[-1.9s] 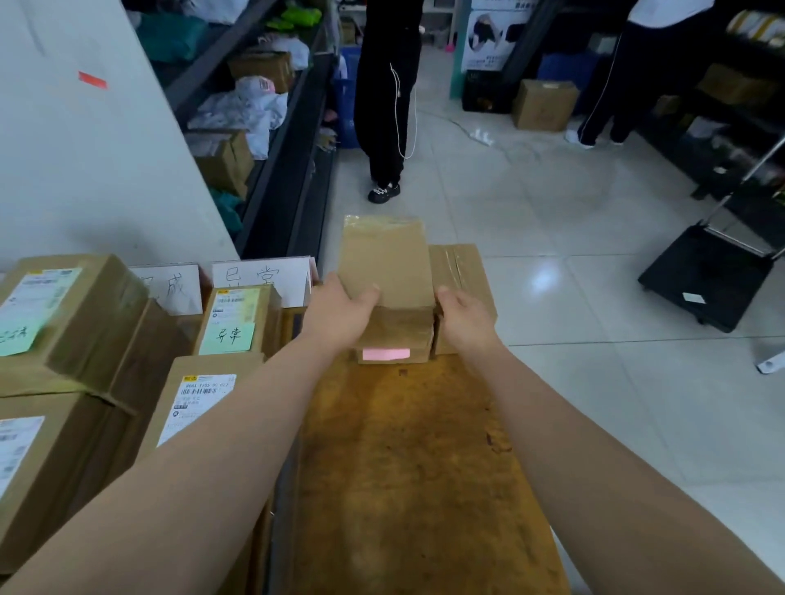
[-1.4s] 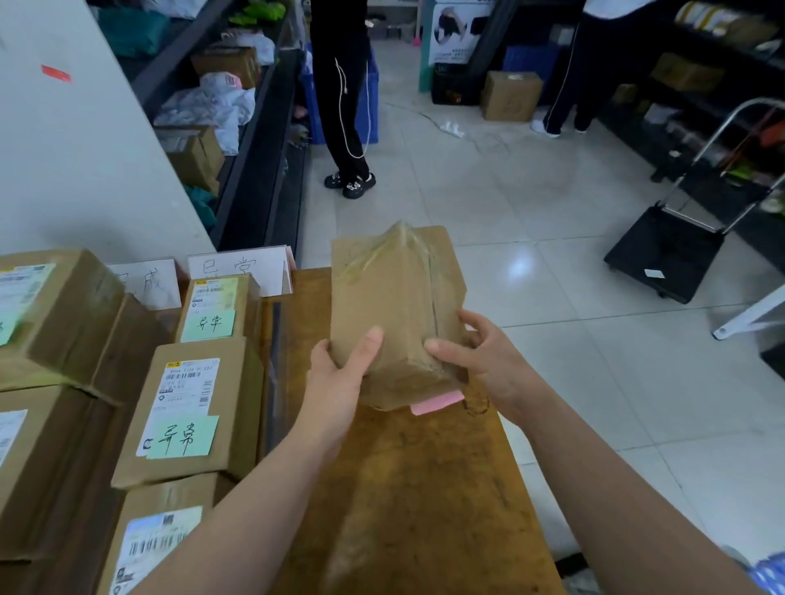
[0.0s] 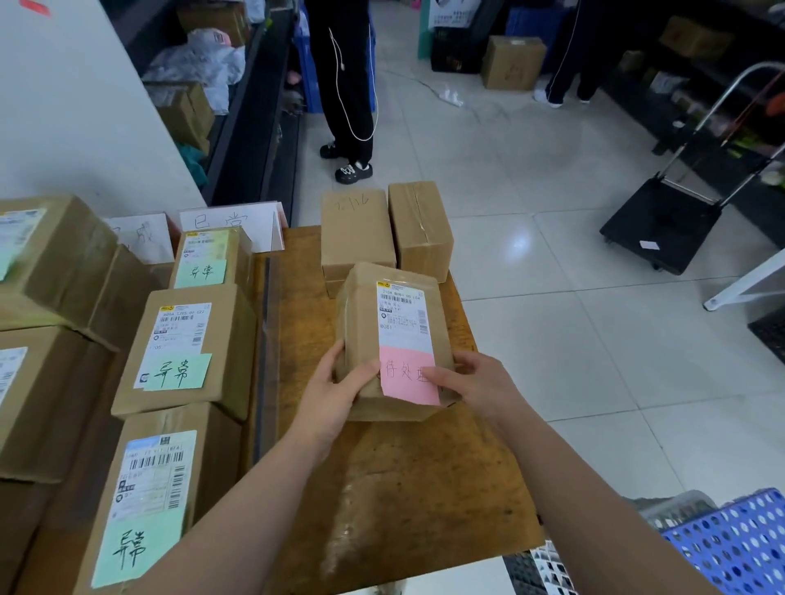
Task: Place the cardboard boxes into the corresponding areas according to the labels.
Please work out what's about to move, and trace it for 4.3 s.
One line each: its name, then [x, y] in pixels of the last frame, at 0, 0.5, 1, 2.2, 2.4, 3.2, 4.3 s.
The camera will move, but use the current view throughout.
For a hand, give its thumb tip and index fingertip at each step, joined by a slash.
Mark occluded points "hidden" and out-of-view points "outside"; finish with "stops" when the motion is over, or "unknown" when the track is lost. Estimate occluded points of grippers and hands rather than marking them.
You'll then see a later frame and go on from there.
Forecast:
cardboard box with pink note: [392, 341] [300, 289] outside outside outside outside outside
left hand: [380, 357]/[346, 333] [291, 305]/[255, 292] outside outside outside outside outside
right hand: [421, 368]/[435, 353] [353, 300]/[375, 275] [47, 328]/[79, 287] outside outside outside outside

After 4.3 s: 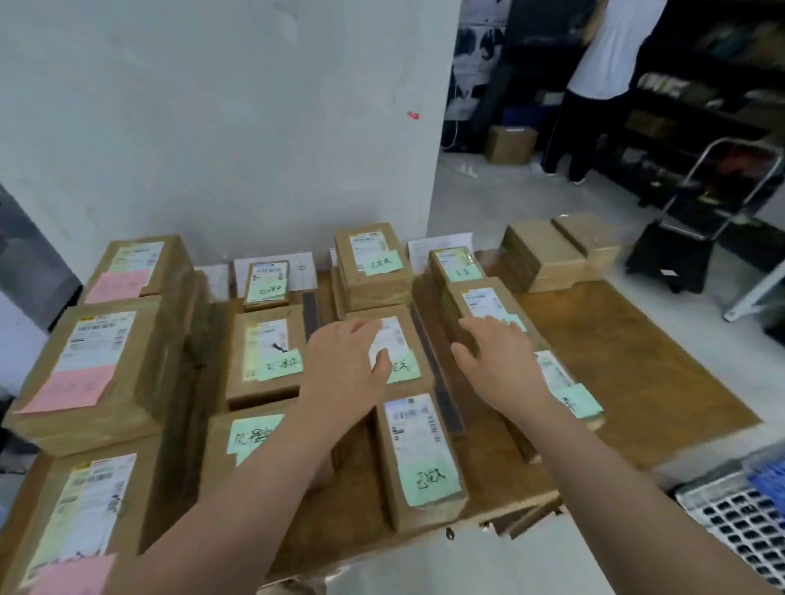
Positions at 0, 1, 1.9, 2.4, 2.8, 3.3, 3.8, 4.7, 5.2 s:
wide cardboard box with green 已完成 note: [543, 254] [543, 254] [548, 252] [551, 253] [563, 276] [609, 304] [617, 317] [633, 264] [548, 263]
left hand: [385, 346]/[382, 322] [598, 265]/[582, 250] [568, 264]/[554, 258] [570, 269]/[560, 254] [592, 274]/[563, 271] [647, 282]/[587, 308] [620, 329]/[590, 327] [665, 267]/[602, 276] [546, 273]/[524, 276]
right hand: [456, 339]/[458, 320] [656, 276]/[655, 268] [594, 266]/[594, 260] [604, 264]/[602, 260] [610, 273]/[602, 275] [652, 287]/[644, 281] [665, 316]/[654, 313] [671, 263]/[663, 262] [580, 258]/[575, 253]

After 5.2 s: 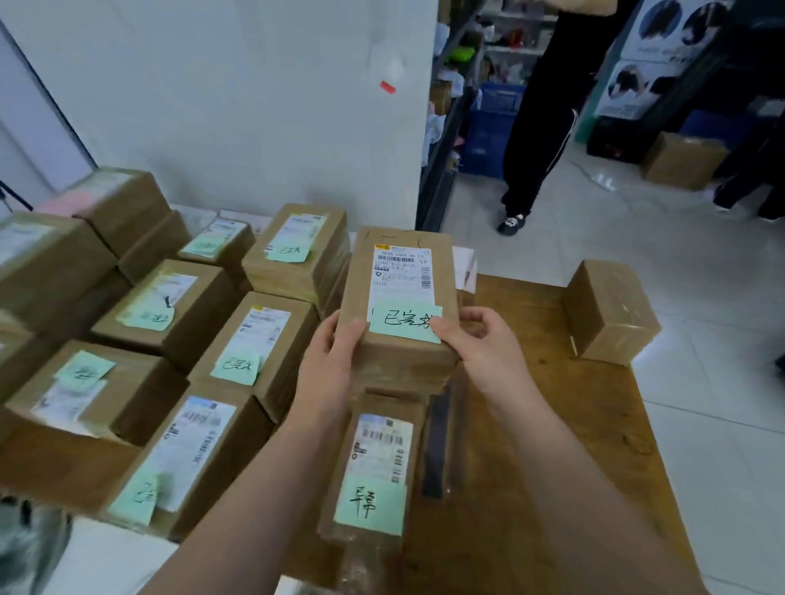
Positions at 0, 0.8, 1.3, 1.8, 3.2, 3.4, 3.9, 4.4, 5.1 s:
wide cardboard box with green 已完成 note: [401, 307] [259, 323] [269, 322] [271, 337] stops
narrow cardboard box with green 异常 note: [610, 312] [610, 312] [610, 312] [610, 312] [605, 309] [599, 320] [581, 371] [583, 402] [563, 400]
left hand: [360, 318]/[360, 312] [158, 322]/[184, 332] [174, 318]/[196, 327] [196, 289]/[203, 273] [612, 312]/[592, 299] [615, 317]/[594, 310] [611, 372]/[549, 363] [555, 401]/[544, 386] [562, 411]/[542, 390]
right hand: [433, 315]/[452, 308] [221, 328]/[258, 320] [229, 331]/[266, 321] [266, 310]/[303, 290] [658, 329]/[638, 331] [657, 347]/[638, 337] [616, 392]/[612, 397] [649, 421]/[648, 402] [617, 416]/[609, 408]

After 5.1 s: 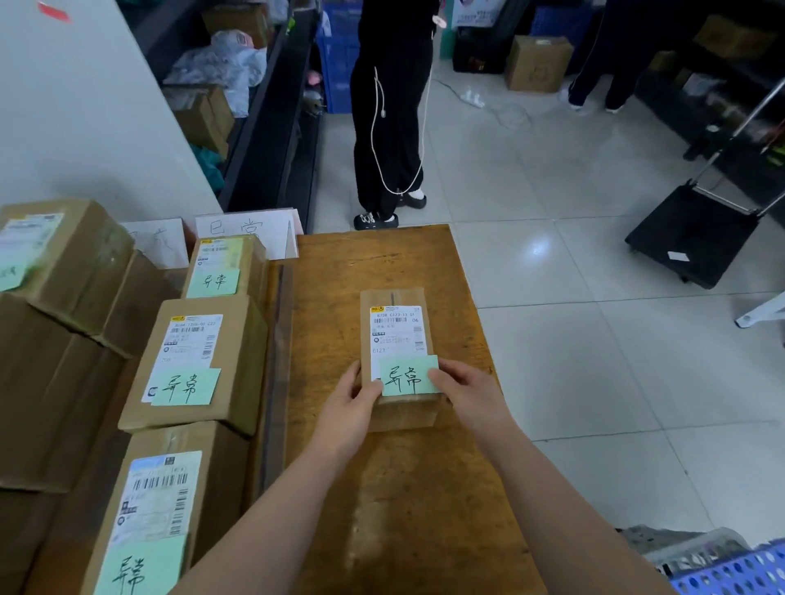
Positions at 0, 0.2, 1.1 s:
narrow cardboard box with green 异常 note: [399, 356] [375, 326] [155, 207]
left hand: [378, 377]/[365, 356] [359, 353]/[344, 333] [158, 230]/[165, 217]
right hand: [430, 365]/[430, 356] [415, 339]/[415, 328] [210, 224]/[210, 222]

